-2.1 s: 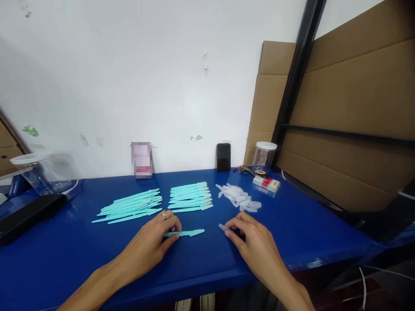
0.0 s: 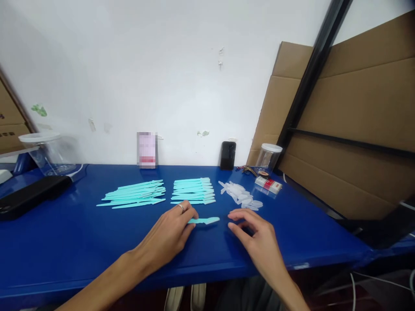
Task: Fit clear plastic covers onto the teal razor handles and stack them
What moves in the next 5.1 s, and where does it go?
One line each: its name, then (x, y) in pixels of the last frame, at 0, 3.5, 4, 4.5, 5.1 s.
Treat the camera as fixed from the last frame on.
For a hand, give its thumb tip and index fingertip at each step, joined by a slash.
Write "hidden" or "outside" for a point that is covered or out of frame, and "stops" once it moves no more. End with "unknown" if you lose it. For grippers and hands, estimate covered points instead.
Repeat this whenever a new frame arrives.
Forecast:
teal razor handle: (198, 221) (194, 205) stops
clear plastic razor cover: (213, 219) (212, 204) stops
teal razor handle: (139, 204) (140, 211) (146, 211) (152, 211) (204, 223)
clear plastic razor cover: hidden (251, 208) (250, 204) (247, 211) (231, 219)
left hand: (193, 222)/(200, 222) (134, 214)/(136, 214) unknown
right hand: (230, 222)/(228, 220) (256, 211)/(254, 211) (259, 208)/(253, 204) (256, 206)/(255, 209) (239, 214)/(240, 217)

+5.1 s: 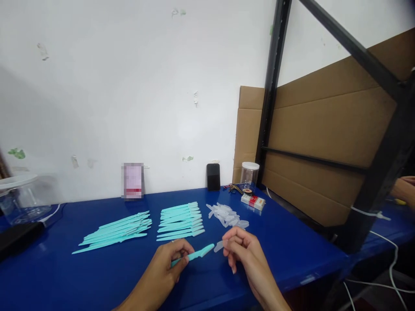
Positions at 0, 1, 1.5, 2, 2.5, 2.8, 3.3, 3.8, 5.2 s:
teal razor handle: (192, 256) (194, 262) (186, 248) (185, 241) stops
clear plastic razor cover: (219, 246) (210, 257) (201, 245) (200, 236) stops
clear plastic razor cover: hidden hidden hidden hidden hidden (243, 229) (236, 236) (235, 239) (222, 246)
left hand: (195, 254)/(194, 262) (190, 262)/(197, 262) (181, 249)/(187, 250) (182, 240)/(185, 247) (183, 237)/(183, 247) (182, 238)/(183, 247) (178, 240)/(182, 242) (103, 243)/(113, 238) (187, 253)/(189, 256)
right hand: (223, 240)/(224, 243) (211, 252)/(214, 257) (221, 243)/(219, 250) (220, 242)/(219, 249) (243, 227)/(241, 231) (247, 234)/(240, 227) (244, 236)/(241, 239) (239, 240)/(235, 240) (223, 239)/(222, 245)

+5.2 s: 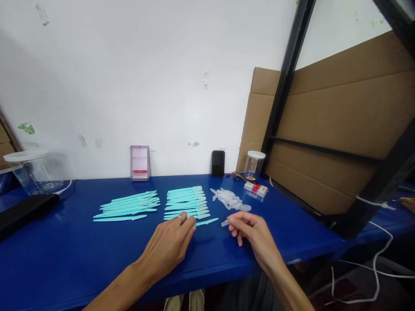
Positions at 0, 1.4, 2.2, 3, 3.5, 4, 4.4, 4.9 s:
teal razor handle: (196, 224) (199, 237) (193, 230) (191, 220) (187, 220) stops
clear plastic razor cover: (226, 223) (217, 236) (206, 225) (204, 220) stops
teal razor handle: (120, 219) (120, 219) (120, 219) (120, 219) (119, 220) (119, 222) (148, 221) (190, 238)
clear plastic razor cover: hidden hidden hidden (249, 211) (244, 217) (242, 221) (233, 218) (217, 233)
left hand: (193, 227)/(194, 230) (196, 240)/(201, 237) (189, 233)/(198, 232) (190, 232)/(198, 226) (148, 214)/(154, 213) (122, 219)/(124, 222) (151, 220)/(146, 228) (191, 239)/(193, 245)
right hand: (228, 217)/(226, 222) (219, 230)/(221, 246) (229, 216)/(229, 226) (252, 213)/(247, 206) (247, 216)/(245, 219) (245, 221)/(243, 221) (233, 218)/(236, 223) (216, 227)/(220, 228)

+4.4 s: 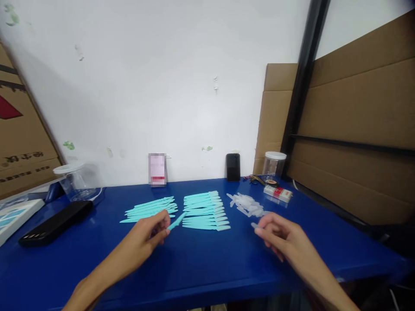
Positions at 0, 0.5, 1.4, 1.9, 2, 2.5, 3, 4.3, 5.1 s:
teal razor handle: (169, 227) (211, 248) (212, 249) (217, 250) (217, 252) (222, 253) (245, 221) (236, 222) (204, 215)
clear plastic razor cover: (255, 226) (239, 242) (240, 240) (235, 244) (234, 248) (238, 250) (259, 226) (257, 227) (220, 214)
left hand: (172, 226)/(167, 234) (211, 247)/(214, 254) (212, 248)/(215, 255) (215, 254)/(219, 258) (214, 255)/(219, 260) (215, 254)/(221, 257) (200, 203)/(202, 204) (210, 221)/(216, 212) (198, 211)/(200, 217)
right hand: (256, 227)/(259, 232) (237, 236)/(241, 237) (239, 236)/(242, 237) (233, 245)/(238, 243) (230, 249)/(238, 247) (230, 254)/(231, 251) (254, 222)/(252, 226) (252, 226)/(257, 228) (251, 223)/(253, 224)

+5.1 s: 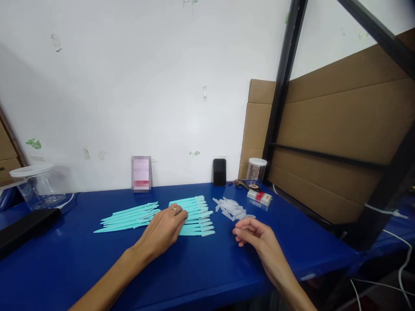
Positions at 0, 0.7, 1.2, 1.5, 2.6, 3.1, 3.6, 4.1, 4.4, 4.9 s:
teal razor handle: hidden hidden hidden (132, 227) (139, 227) (139, 229) (141, 235) (196, 260) (198, 256) (199, 250)
clear plastic razor cover: hidden hidden hidden hidden hidden (244, 222) (244, 222) (244, 222) (244, 221) (239, 239)
left hand: (183, 218)/(184, 224) (184, 218)/(183, 225) (139, 211)/(144, 213) (119, 234)/(126, 227) (135, 223)/(139, 221) (136, 230)/(139, 232) (134, 236)/(135, 238) (192, 260)/(195, 266) (194, 259)/(199, 264) (196, 250)/(200, 253)
right hand: (234, 228)/(236, 229) (235, 227)/(237, 231) (242, 230)/(236, 217) (242, 230)/(238, 224) (246, 230)/(241, 221) (254, 229)/(247, 222) (258, 228)/(253, 224) (250, 241)/(238, 228) (247, 236)/(237, 228) (245, 242)/(234, 229)

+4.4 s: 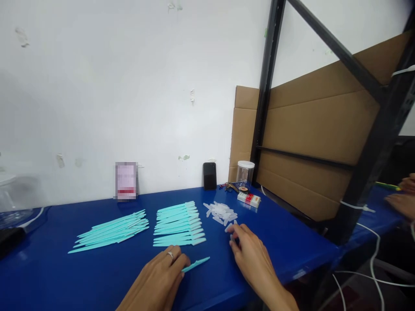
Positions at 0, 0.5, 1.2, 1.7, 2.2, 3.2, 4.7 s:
teal razor handle: (189, 268) (190, 261) (189, 261) (189, 262) (188, 263) (193, 259) (184, 248)
clear plastic razor cover: (235, 225) (231, 244) (217, 246) (208, 255) (203, 255) (209, 251) (199, 241)
left hand: (184, 272)/(190, 277) (186, 262)/(191, 264) (182, 260)/(189, 263) (181, 265)/(189, 265) (182, 264)/(187, 269) (187, 265)/(188, 275) (180, 252)/(184, 253)
right hand: (238, 240)/(229, 233) (237, 247)/(226, 234) (221, 237)/(225, 241) (210, 246)/(215, 249) (206, 249)/(210, 263) (214, 238)/(223, 256) (218, 239)/(217, 241)

